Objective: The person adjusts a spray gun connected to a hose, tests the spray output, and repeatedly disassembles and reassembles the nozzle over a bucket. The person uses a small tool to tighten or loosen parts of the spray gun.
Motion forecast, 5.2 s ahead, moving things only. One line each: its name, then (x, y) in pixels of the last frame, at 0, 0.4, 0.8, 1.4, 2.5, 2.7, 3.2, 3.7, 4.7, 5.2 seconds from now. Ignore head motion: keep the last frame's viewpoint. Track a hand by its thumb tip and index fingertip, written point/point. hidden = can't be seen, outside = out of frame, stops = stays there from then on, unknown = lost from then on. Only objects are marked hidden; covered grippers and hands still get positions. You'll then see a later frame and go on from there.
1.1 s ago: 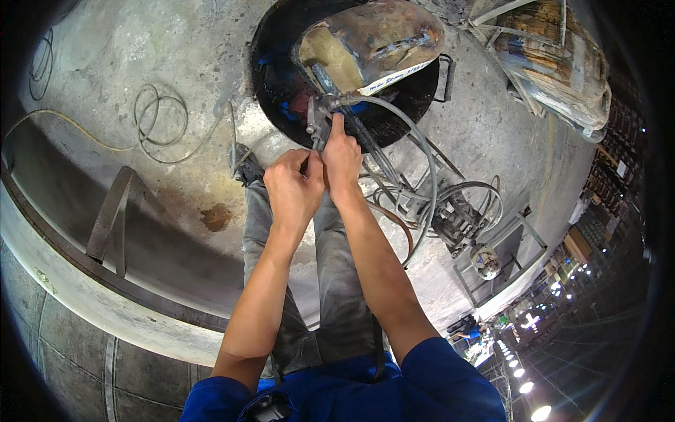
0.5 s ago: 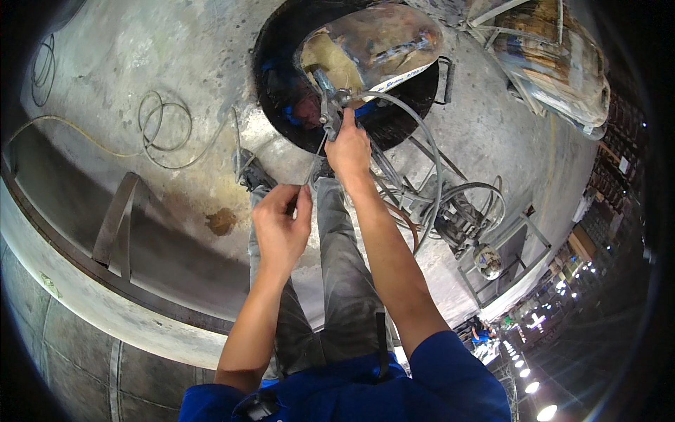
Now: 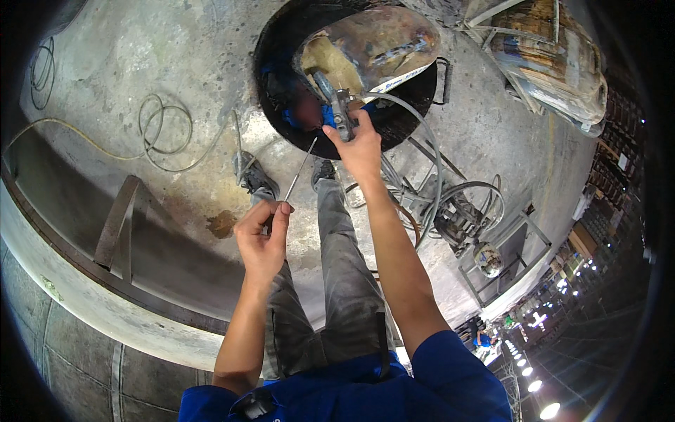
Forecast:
metal spray gun with hose: (342, 113) (386, 113) (394, 132) (372, 134) (430, 184) (421, 168) (429, 168) stops
thin metal needle rod: (298, 174) (292, 181) (285, 197) (261, 219) (368, 211) (374, 207) (375, 201) (374, 200) (362, 229) (400, 244)
left hand: (286, 205)/(287, 211) (279, 213)/(281, 219) (268, 231)/(271, 237) (248, 244)/(251, 251) (355, 230)/(347, 238) (363, 225)/(353, 235) (365, 217)/(355, 230) (364, 217)/(354, 226) (356, 244)/(351, 250) (379, 270)/(375, 270)
right hand: (328, 128)/(349, 121) (380, 116)/(365, 127) (383, 140)/(375, 146) (364, 144)/(374, 141) (421, 196)/(432, 182) (410, 180)/(430, 163) (417, 178)/(435, 162) (471, 252)/(470, 253) (481, 239)/(483, 229) (474, 244)/(476, 232)

